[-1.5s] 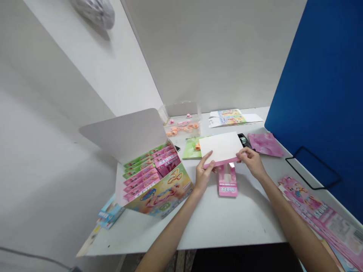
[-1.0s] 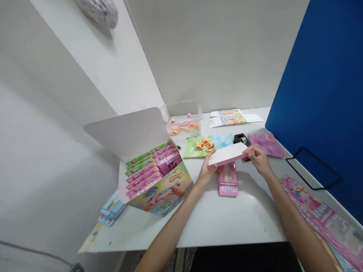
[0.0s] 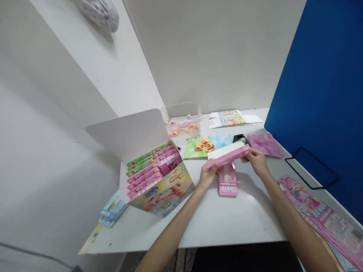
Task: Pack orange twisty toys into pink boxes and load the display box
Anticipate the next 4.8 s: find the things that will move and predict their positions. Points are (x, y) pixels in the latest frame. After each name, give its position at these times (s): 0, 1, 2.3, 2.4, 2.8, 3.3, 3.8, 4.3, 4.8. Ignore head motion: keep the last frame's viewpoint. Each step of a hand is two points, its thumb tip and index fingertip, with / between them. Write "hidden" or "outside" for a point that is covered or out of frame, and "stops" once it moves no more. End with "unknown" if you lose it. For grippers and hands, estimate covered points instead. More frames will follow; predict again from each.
pink and white card insert: (228, 155) (244, 190) (221, 149) (221, 148) (224, 150) (225, 152) (222, 155) (226, 151) (227, 162)
left hand: (217, 162)/(219, 163) (217, 169)/(228, 159) (212, 158)/(212, 164) (212, 158)/(212, 160) (213, 161)/(215, 162) (217, 163)/(217, 164) (212, 158)/(212, 168) (214, 160)/(213, 164) (217, 160)/(214, 155)
right hand: (243, 151)/(244, 158) (233, 161)/(225, 159) (236, 154)/(238, 157) (236, 154)/(237, 152) (246, 154)/(237, 151) (245, 149)/(242, 158) (238, 151)/(236, 157) (243, 150)/(246, 159) (237, 158)/(236, 144)

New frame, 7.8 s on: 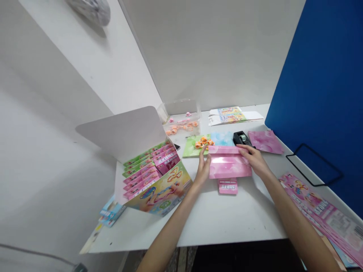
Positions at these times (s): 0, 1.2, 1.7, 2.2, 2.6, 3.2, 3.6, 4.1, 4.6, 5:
pink and white card insert: (229, 162) (225, 156) (227, 156) (224, 154) (223, 155) (223, 162) (215, 161) (215, 163) (226, 150) (232, 145)
left hand: (210, 155)/(209, 147) (211, 161)/(206, 155) (215, 162)/(210, 158) (212, 159)/(207, 161) (212, 156)/(208, 158) (221, 168)/(213, 166) (213, 159)/(207, 152) (210, 155)/(213, 156) (204, 188)/(174, 191) (170, 192)/(142, 188)
right hand: (239, 150)/(236, 147) (247, 160)/(233, 150) (244, 156)/(237, 151) (240, 153)/(238, 157) (237, 153)/(236, 158) (225, 179)/(222, 149) (218, 173)/(218, 151) (216, 174)/(216, 157) (226, 160)/(229, 145) (231, 155)/(236, 141)

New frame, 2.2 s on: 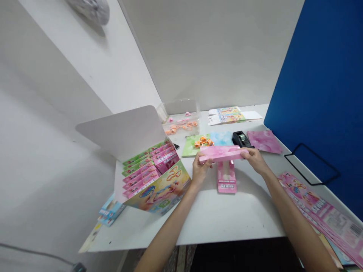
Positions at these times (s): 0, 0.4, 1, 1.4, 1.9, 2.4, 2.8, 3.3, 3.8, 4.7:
pink and white card insert: (223, 153) (222, 155) (222, 161) (214, 160) (214, 162) (225, 150) (231, 144) (234, 144) (237, 143) (234, 148)
pink window box: (226, 173) (226, 173) (226, 173) (226, 173) (226, 173) (226, 173) (226, 173) (226, 173) (226, 173) (225, 199)
colorful display box with open lid: (154, 176) (154, 176) (154, 176) (154, 176) (154, 176) (154, 176) (154, 176) (163, 161) stops
left hand: (211, 158)/(206, 160) (211, 155)/(207, 158) (220, 167)/(212, 165) (212, 158)/(206, 152) (209, 155)/(212, 156) (203, 187)/(174, 189) (169, 191)/(141, 187) (174, 174)/(160, 163) (201, 180)/(216, 173) (229, 213)/(222, 183)
right hand: (239, 152)/(237, 156) (236, 153)/(235, 157) (225, 179)/(221, 149) (217, 173)/(217, 151) (215, 174)/(215, 156) (226, 160)/(228, 144) (230, 155)/(235, 140) (232, 153)/(238, 140) (235, 151)/(241, 138) (234, 158)/(234, 143)

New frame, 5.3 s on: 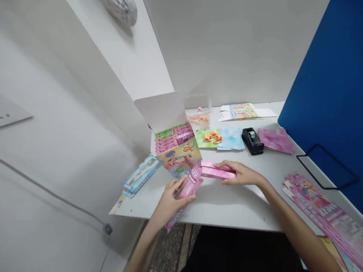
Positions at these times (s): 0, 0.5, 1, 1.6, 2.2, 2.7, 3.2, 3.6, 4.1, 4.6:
pink and white card insert: (217, 171) (217, 174) (214, 188) (215, 186) (220, 184) (220, 185) (224, 184) (229, 179) (238, 176) (238, 176)
pink window box: (185, 193) (185, 191) (182, 195) (187, 193) (191, 192) (193, 192) (198, 189) (203, 187) (206, 187) (206, 187)
orange twisty toy: (216, 138) (216, 138) (216, 138) (216, 138) (216, 138) (216, 138) (216, 138) (216, 138) (216, 136) (228, 152)
left hand: (194, 193)/(187, 175) (194, 194)/(188, 174) (185, 210)/(188, 183) (194, 203)/(196, 179) (200, 202)/(201, 179) (201, 202)/(201, 180) (207, 201)/(206, 178) (217, 193)/(212, 173) (224, 144)/(223, 141) (226, 149)/(224, 153)
right hand: (223, 184)/(215, 168) (223, 186)/(214, 172) (224, 202)/(211, 187) (229, 194)/(217, 179) (234, 187)/(221, 178) (229, 192)/(219, 181) (229, 197)/(216, 174) (232, 192)/(219, 169) (233, 160)/(231, 153) (230, 155)/(226, 151)

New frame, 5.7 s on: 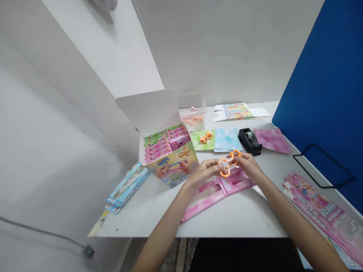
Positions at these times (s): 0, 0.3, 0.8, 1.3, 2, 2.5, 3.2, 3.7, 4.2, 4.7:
orange twisty toy: (229, 163) (230, 160) (229, 158) (226, 157) (227, 158) (224, 157) (228, 162) (230, 159) (225, 164) (225, 163)
left hand: (224, 165)/(224, 170) (223, 166)/(221, 164) (220, 158)/(217, 158) (227, 169)/(222, 161) (225, 164)/(219, 157) (215, 159)/(213, 155) (222, 159)/(226, 159) (218, 157)/(220, 165) (213, 167)/(217, 169) (213, 161)/(216, 162)
right hand: (231, 157)/(232, 159) (234, 155)/(236, 149) (233, 152)/(240, 160) (238, 150)/(236, 158) (233, 158)/(227, 151) (236, 156)/(234, 153) (238, 148)/(236, 152) (239, 149)/(237, 152) (231, 161)/(229, 163) (234, 158)/(232, 163)

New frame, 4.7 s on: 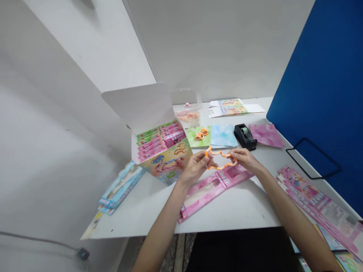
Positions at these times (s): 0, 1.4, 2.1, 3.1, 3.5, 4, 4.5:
orange twisty toy: (221, 159) (227, 154) (226, 157) (223, 155) (221, 155) (223, 150) (223, 151)
left hand: (209, 157)/(212, 159) (215, 158)/(218, 149) (221, 167)/(221, 153) (217, 161)/(216, 154) (216, 158)/(212, 157) (212, 152)/(211, 154) (210, 150)/(208, 153)
right hand: (230, 153)/(228, 159) (241, 143)/(237, 142) (237, 145)/(236, 147) (234, 156)/(230, 151) (231, 157)/(227, 152) (238, 145)/(236, 144) (240, 143)/(238, 147)

